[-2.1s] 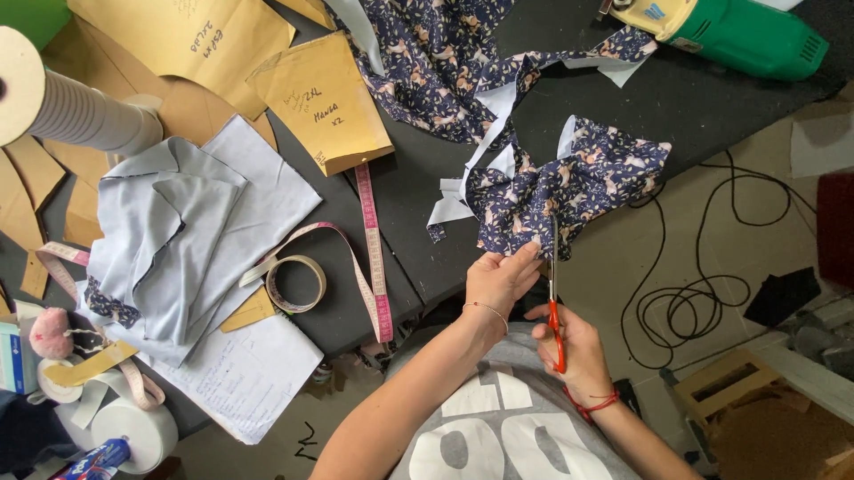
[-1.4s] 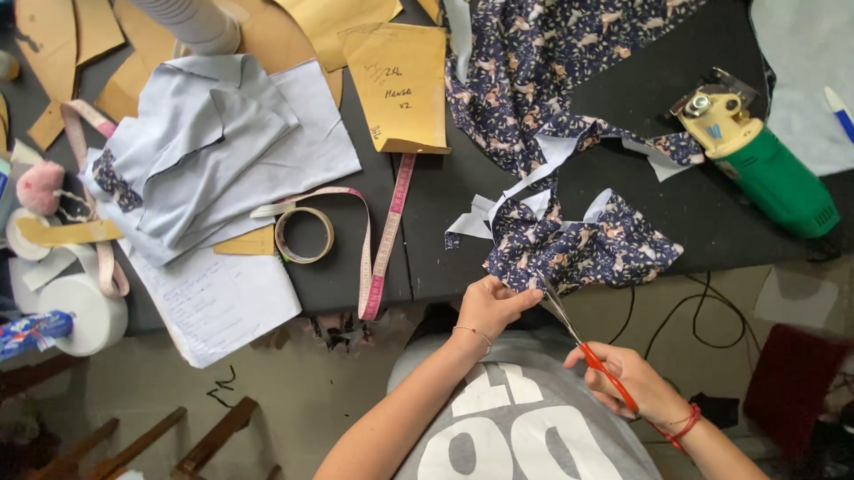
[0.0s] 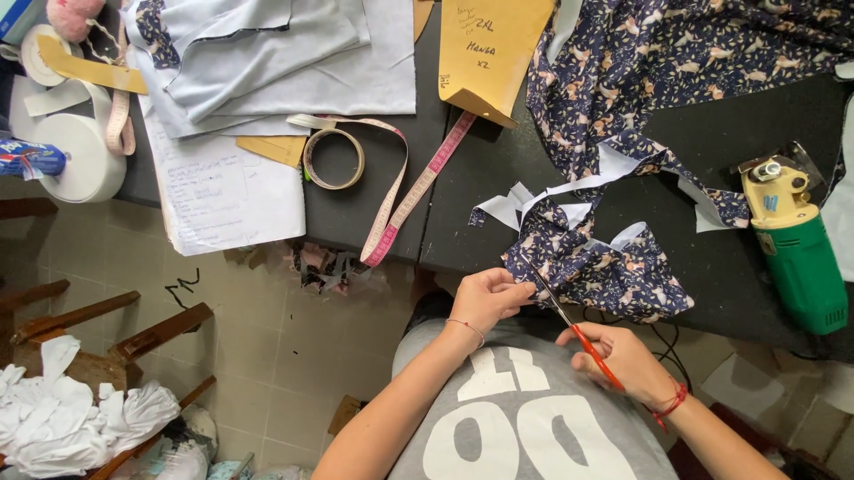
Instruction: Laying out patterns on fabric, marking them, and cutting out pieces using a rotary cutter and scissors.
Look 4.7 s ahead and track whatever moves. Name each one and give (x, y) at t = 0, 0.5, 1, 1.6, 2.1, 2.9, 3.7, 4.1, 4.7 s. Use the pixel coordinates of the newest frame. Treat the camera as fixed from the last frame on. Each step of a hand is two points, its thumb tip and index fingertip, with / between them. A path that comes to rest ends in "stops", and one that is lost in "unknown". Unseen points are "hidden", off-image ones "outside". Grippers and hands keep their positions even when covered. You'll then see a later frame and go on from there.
orange-handled scissors: (574, 327) (567, 318) (554, 304) (547, 309) (528, 284) (665, 351) (733, 334) (619, 290) (613, 285)
small navy floral fabric piece: (522, 269) (519, 268) (520, 272) (484, 279) (172, 26) (162, 20) stops
navy floral fabric remnant: (598, 264) (595, 262) (598, 265) (592, 259) (592, 259) (605, 267) (631, 330) (362, 334) hidden
left hand: (533, 287)/(515, 295) (531, 284)/(511, 293) (530, 289)/(519, 289) (481, 280)/(471, 282) (171, 36)/(161, 18) (557, 272)/(559, 233) (573, 334)/(561, 321) (341, 341)/(330, 351) (475, 279)/(463, 268)
right hand: (565, 358)/(558, 350) (554, 353)/(554, 343) (542, 332)/(540, 312) (545, 340)/(527, 322) (524, 303)/(503, 293) (622, 359)/(624, 350) (707, 359)/(708, 347) (605, 333)/(611, 315) (600, 321)/(602, 296)

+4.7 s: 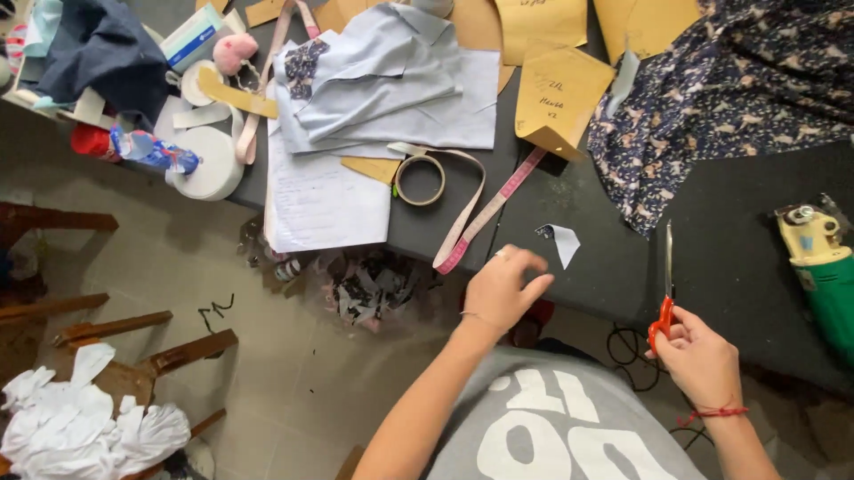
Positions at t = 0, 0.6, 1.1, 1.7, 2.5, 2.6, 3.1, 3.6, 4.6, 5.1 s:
orange-handled scissors: (667, 300) (591, 265) (596, 246) stops
large navy floral fabric: (727, 93) (727, 93) (727, 93) outside outside outside outside outside hidden hidden
green electric rotary cutter: (825, 273) (825, 273) (825, 273) (809, 307) (771, 290) (771, 290) (771, 290) (771, 290) (771, 290) hidden
blue and white pen: outside outside outside outside outside outside outside outside (721, 166) (668, 170)
curled tan paper pattern: (643, 23) (643, 23) (643, 23) (643, 23) (643, 23) (643, 23) (643, 23) (643, 23) outside (530, 10)
left hand: (545, 278)/(534, 268) (360, 321)/(339, 303) (638, 237)/(634, 210) outside outside outside outside outside outside (623, 137)/(596, 101)
right hand: (657, 330)/(657, 309) (602, 298)/(599, 270) (762, 273)/(805, 244) outside outside outside outside outside (739, 191)/(732, 191) (674, 205)/(662, 180)

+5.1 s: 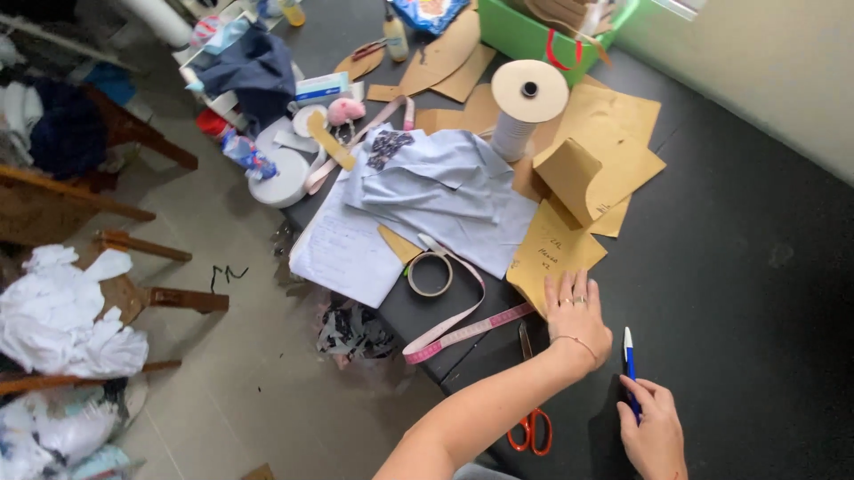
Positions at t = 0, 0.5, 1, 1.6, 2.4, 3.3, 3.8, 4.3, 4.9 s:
blue and white pen: (630, 369) (570, 359) hidden hidden hidden hidden hidden (558, 357) (558, 357)
beige fabric: hidden outside outside outside outside outside outside outside (463, 290)
left hand: (600, 321)/(591, 279) (513, 466)/(523, 447) outside outside outside outside outside outside (402, 303)/(396, 303)
right hand: (624, 403)/(624, 375) (566, 398)/(559, 370) outside outside outside outside outside outside (458, 386)/(473, 333)

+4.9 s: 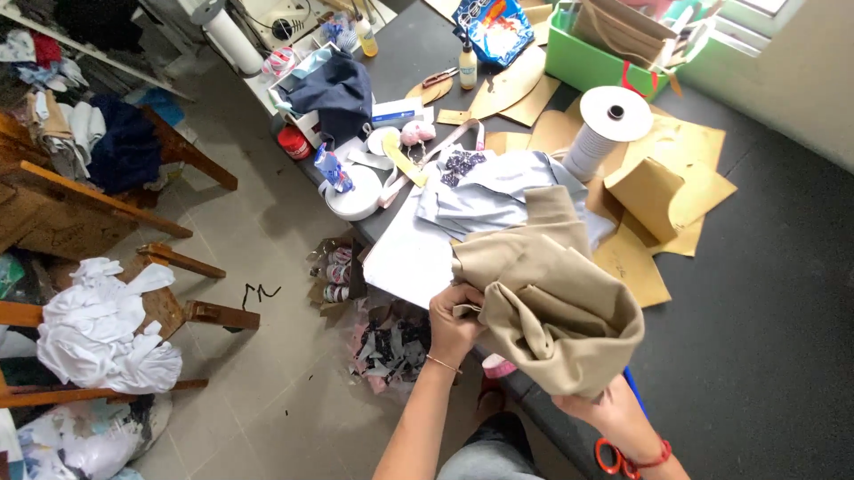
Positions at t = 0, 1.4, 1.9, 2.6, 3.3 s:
beige fabric: (554, 300) (835, 365) outside outside outside
left hand: (488, 312)/(485, 311) (705, 335)/(726, 339) (771, 422)/(814, 428) outside unknown
right hand: (552, 396)/(557, 346) (729, 395)/(726, 378) outside outside outside

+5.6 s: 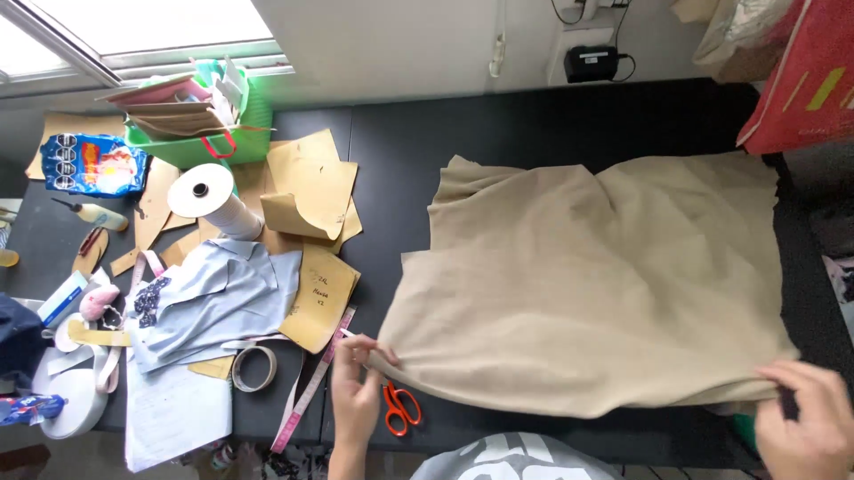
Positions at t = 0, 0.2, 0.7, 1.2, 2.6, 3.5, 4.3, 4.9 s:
beige fabric: (587, 287) (596, 294) (593, 339) (552, 194) (540, 213) (539, 217) (548, 254) (548, 250)
left hand: (376, 366)/(375, 355) (404, 377)/(415, 373) (316, 408)/(310, 428) (266, 125)/(299, 135) (413, 233)/(397, 217) (413, 253)/(404, 249) (435, 357)/(427, 356) (423, 334)/(422, 344)
right hand: (779, 377)/(758, 368) (703, 407)/(686, 394) unknown

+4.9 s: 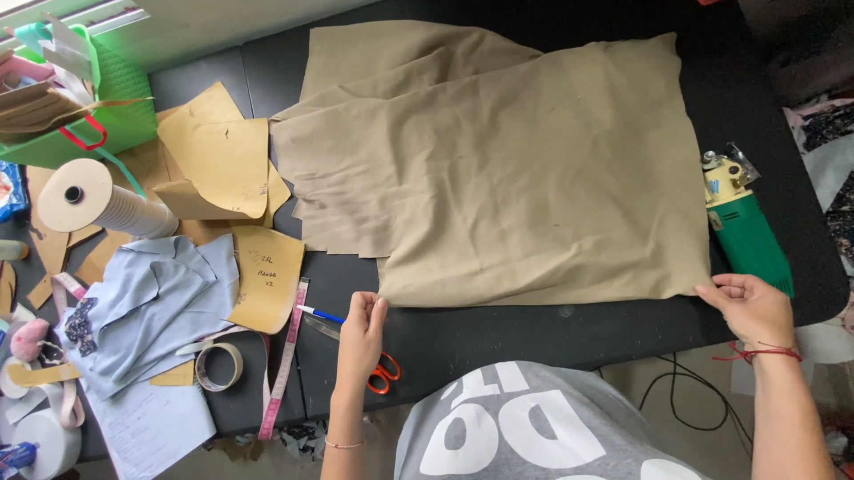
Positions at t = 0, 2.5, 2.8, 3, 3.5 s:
beige fabric: (500, 173) outside (538, 137) (516, 163) (519, 170)
left hand: (380, 300)/(382, 310) (57, 187)/(56, 211) (383, 299)/(386, 301) (406, 328)/(409, 334) (419, 315)/(410, 316)

